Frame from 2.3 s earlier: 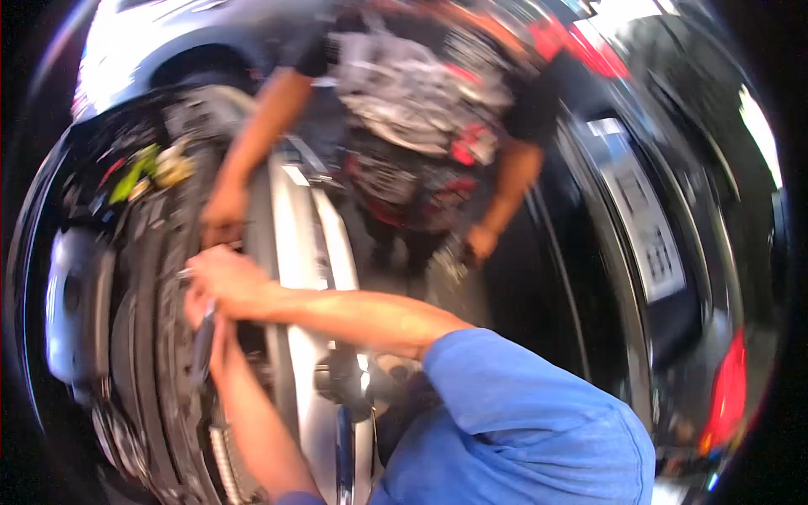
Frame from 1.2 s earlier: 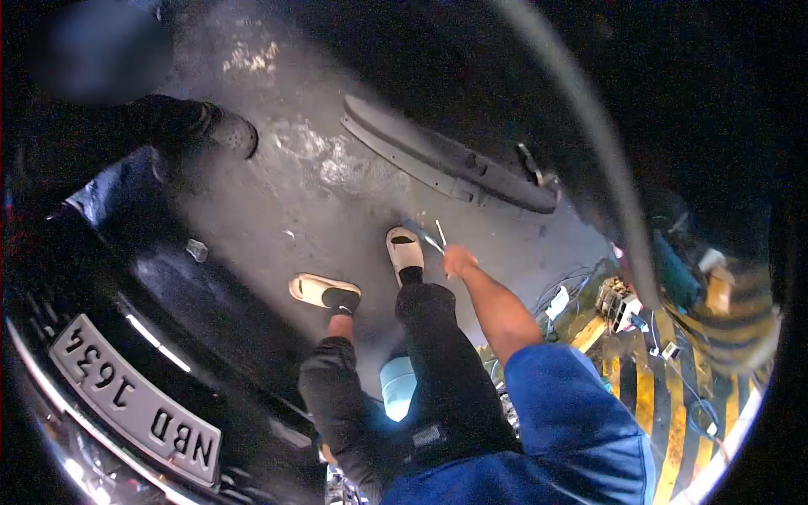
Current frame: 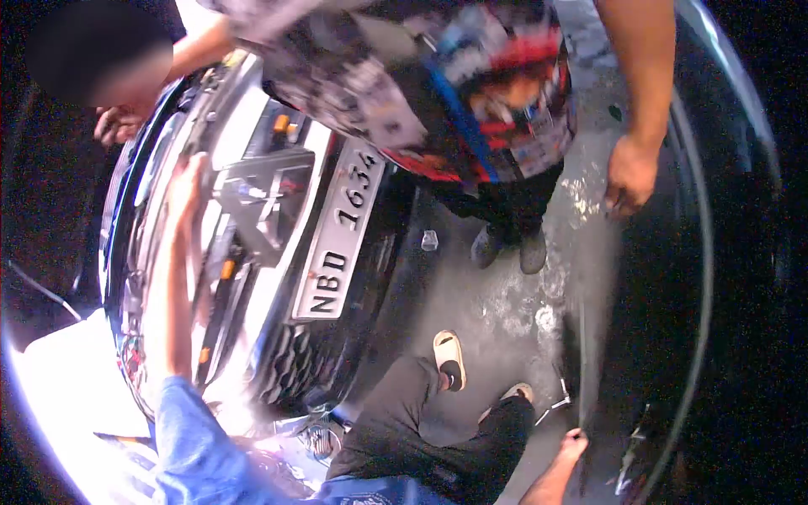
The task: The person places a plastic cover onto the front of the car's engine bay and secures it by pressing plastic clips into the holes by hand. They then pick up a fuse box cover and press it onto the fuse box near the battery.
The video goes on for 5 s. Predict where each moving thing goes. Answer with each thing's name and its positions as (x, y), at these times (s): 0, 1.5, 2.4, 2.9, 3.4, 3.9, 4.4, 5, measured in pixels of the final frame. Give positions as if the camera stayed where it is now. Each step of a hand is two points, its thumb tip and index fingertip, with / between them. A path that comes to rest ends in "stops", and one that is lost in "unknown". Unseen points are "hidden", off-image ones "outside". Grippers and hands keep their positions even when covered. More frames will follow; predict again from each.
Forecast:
long dark grey plastic radiator cover: (593, 322) (151, 354) (135, 275) (152, 245) (171, 197) (159, 164) (188, 169) (205, 168)
left hand: (200, 157)/(192, 147) (54, 408)/(43, 351) (117, 392)/(117, 376) (128, 368)/(134, 370) (141, 370)/(128, 372) (117, 307)/(102, 307) (151, 272)/(153, 273) (179, 134)/(180, 140)
right hand: (581, 429)/(580, 427) (293, 442)/(281, 442) (138, 238)/(151, 223) (163, 191)/(175, 190) (178, 151)/(185, 156) (180, 108)/(204, 105) (209, 103)/(213, 97) (218, 43)/(214, 44)

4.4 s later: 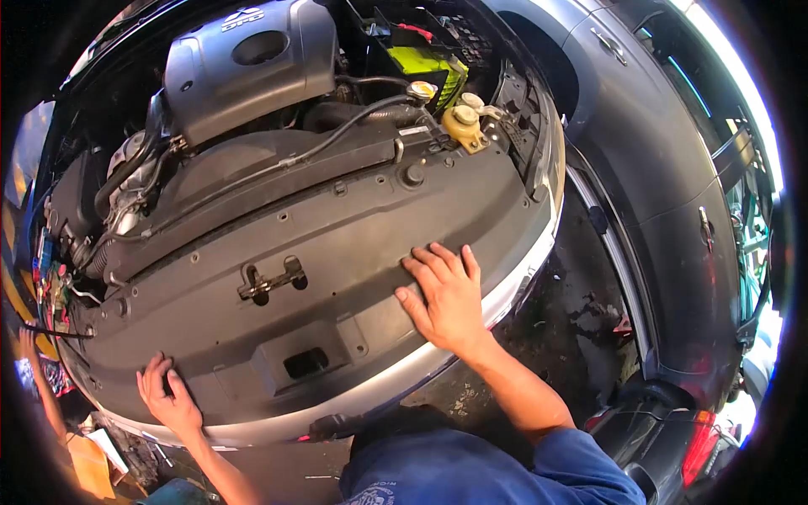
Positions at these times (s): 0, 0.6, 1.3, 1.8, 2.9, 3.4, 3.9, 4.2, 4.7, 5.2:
black fuse box lid: (404, 28) (404, 28) (404, 28) (404, 28) (404, 28) (404, 28) (404, 28) (407, 19) (409, 11) (302, 227)
red-handled screwdriver: (413, 30) (413, 30) hidden hidden (395, 474) stops
left hand: (169, 373)/(165, 362) (331, 323)/(320, 310) (387, 296)/(367, 292) (391, 309)/(366, 302) (398, 477)/(406, 474) (385, 469)/(384, 465) (332, 456)/(300, 455) (385, 318)/(360, 302) (385, 314)/(370, 300) (338, 397)/(312, 379)
right hand: (399, 293)/(409, 262) (509, 172)/(504, 144) (385, 22)/(384, 14) outside (420, 401)/(418, 393) (444, 454)/(434, 439) (541, 116)/(532, 97) (451, 26)/(460, 38) (442, 13)/(445, 12) (350, 192)/(326, 165)

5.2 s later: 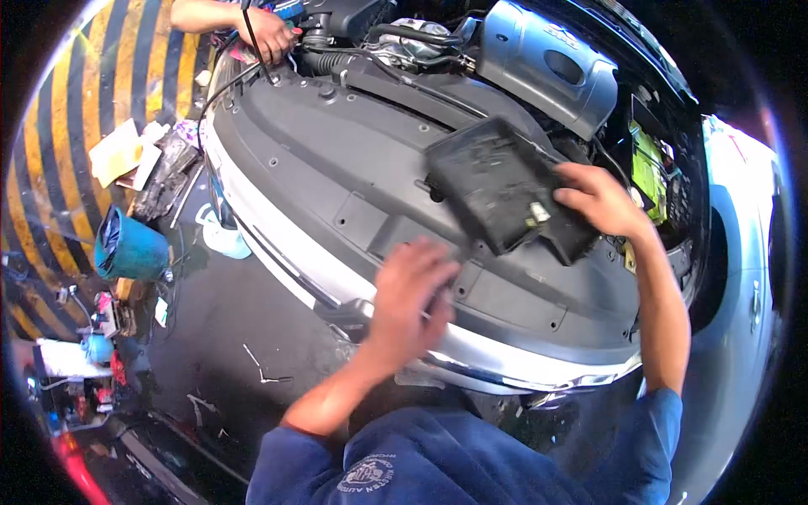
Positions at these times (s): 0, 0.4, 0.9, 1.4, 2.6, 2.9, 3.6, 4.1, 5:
black fuse box lid: (505, 189) (408, 169) (401, 178) stops
small black plastic push clip: hidden hidden hidden (408, 194) (593, 383) (606, 384) (616, 377) (632, 335) (627, 331)
left hand: (440, 287)/(448, 255) (345, 201)/(336, 156) (342, 203)/(338, 162) (349, 223)/(351, 186) (589, 385)/(592, 377) (605, 386)/(603, 380) (614, 379)/(613, 365) (605, 348)/(615, 319) (604, 347)/(611, 322)
right hand: (565, 194)/(562, 170) (437, 143)/(440, 123) (358, 198)/(350, 179) (407, 202)/(405, 184) (596, 384)/(598, 375) (608, 389)/(610, 379) (616, 382)/(619, 369) (631, 341)/(633, 332) (627, 339)/(630, 330)

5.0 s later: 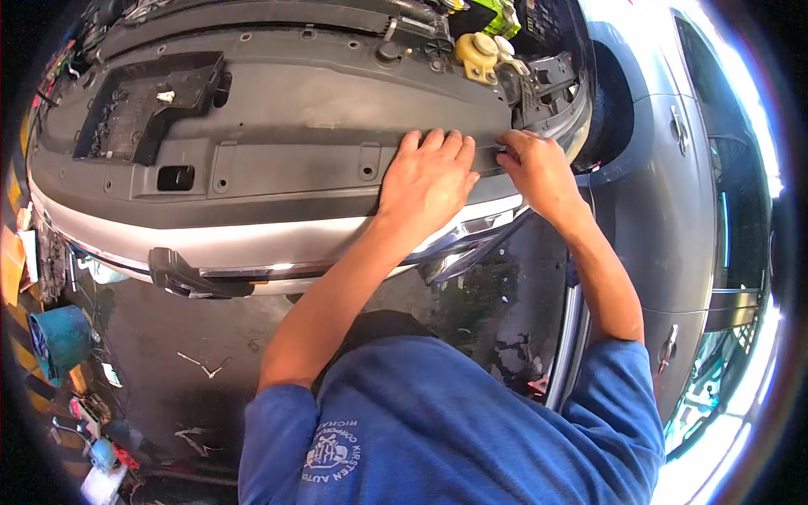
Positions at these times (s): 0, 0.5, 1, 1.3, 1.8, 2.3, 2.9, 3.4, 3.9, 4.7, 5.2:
small black plastic push clip: hidden hidden hidden hidden hidden hidden (401, 167) (388, 167) (371, 168) stops
left hand: (470, 177)/(465, 142) (467, 175)/(461, 143) (466, 175)/(460, 144) (467, 178)/(457, 143) (479, 180)/(477, 147) (322, 183)/(329, 150) (313, 195)/(314, 129) (312, 189)/(313, 133) (313, 188)/(314, 140) (313, 189)/(316, 146) (312, 189)/(315, 148)
right hand: (505, 159)/(504, 147) (505, 161)/(501, 151) (503, 158)/(504, 154) (495, 158)/(507, 136) (154, 97)/(163, 64) (132, 129)/(135, 119) (407, 163)/(409, 154) (385, 170)/(391, 162) (379, 184)/(385, 172) (372, 177)/(376, 163) (370, 173)/(378, 163)

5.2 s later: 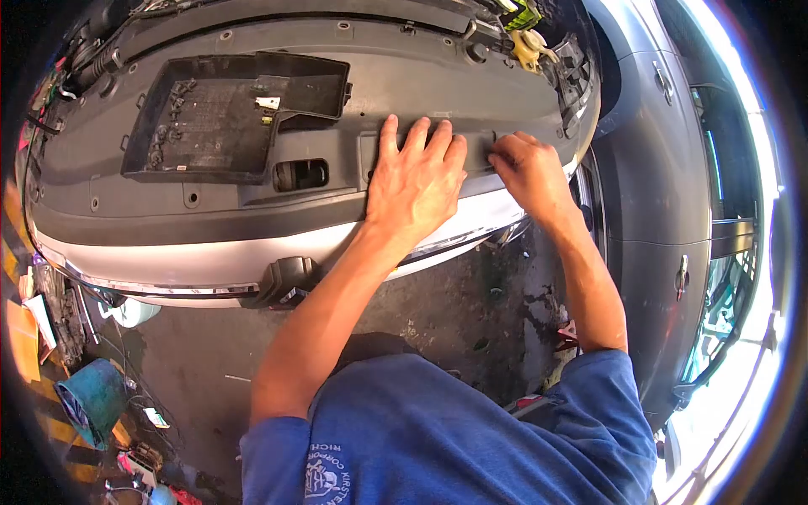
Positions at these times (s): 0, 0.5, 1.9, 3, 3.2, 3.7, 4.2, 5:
small black plastic push clip: hidden hidden hidden hidden hidden (157, 114) (225, 59) (390, 248)
left hand: (456, 174)/(456, 139) (456, 174)/(453, 140) (456, 175)/(450, 137) (457, 177)/(453, 134) (471, 176)/(469, 143) (413, 232)/(431, 181) (319, 221)/(331, 177) (379, 242)/(388, 224)
right hand: (494, 158)/(498, 150) (498, 158)/(499, 151) (490, 156)/(513, 153) (321, 92)/(321, 61) (202, 121)/(186, 88) (163, 133)/(163, 106) (231, 74)/(227, 58) (389, 270)/(402, 242)

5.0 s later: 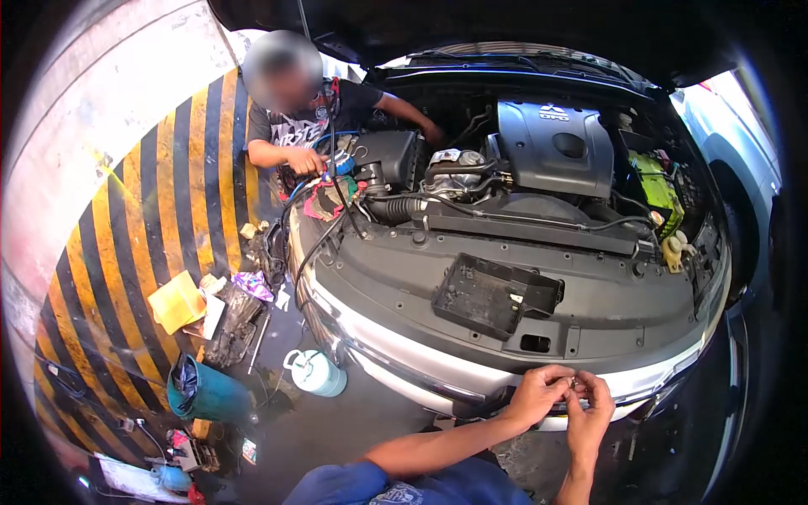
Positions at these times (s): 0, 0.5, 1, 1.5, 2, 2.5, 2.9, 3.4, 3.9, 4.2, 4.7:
small black plastic push clip: (572, 384) (563, 383) (530, 379) (522, 382) (517, 389) (522, 390) (524, 396) (524, 390) (553, 369) (577, 351) hidden
left hand: (567, 381)/(573, 374) (559, 384)/(565, 373) (525, 373)/(533, 370) (517, 377)/(524, 376) (511, 382)/(518, 382) (517, 385)/(524, 385) (520, 390)/(525, 390) (519, 384)/(526, 384) (546, 369)/(551, 362) (540, 365)/(542, 349) (536, 358)/(534, 356)
right hand: (569, 393)/(579, 378) (563, 395)/(567, 382) (524, 389)/(538, 378) (520, 394)/(528, 389) (515, 397)/(519, 395) (520, 396)/(524, 394) (523, 397)/(527, 402) (526, 397)/(531, 386) (553, 375)/(557, 370) (580, 355)/(584, 350) (575, 353)/(577, 351)

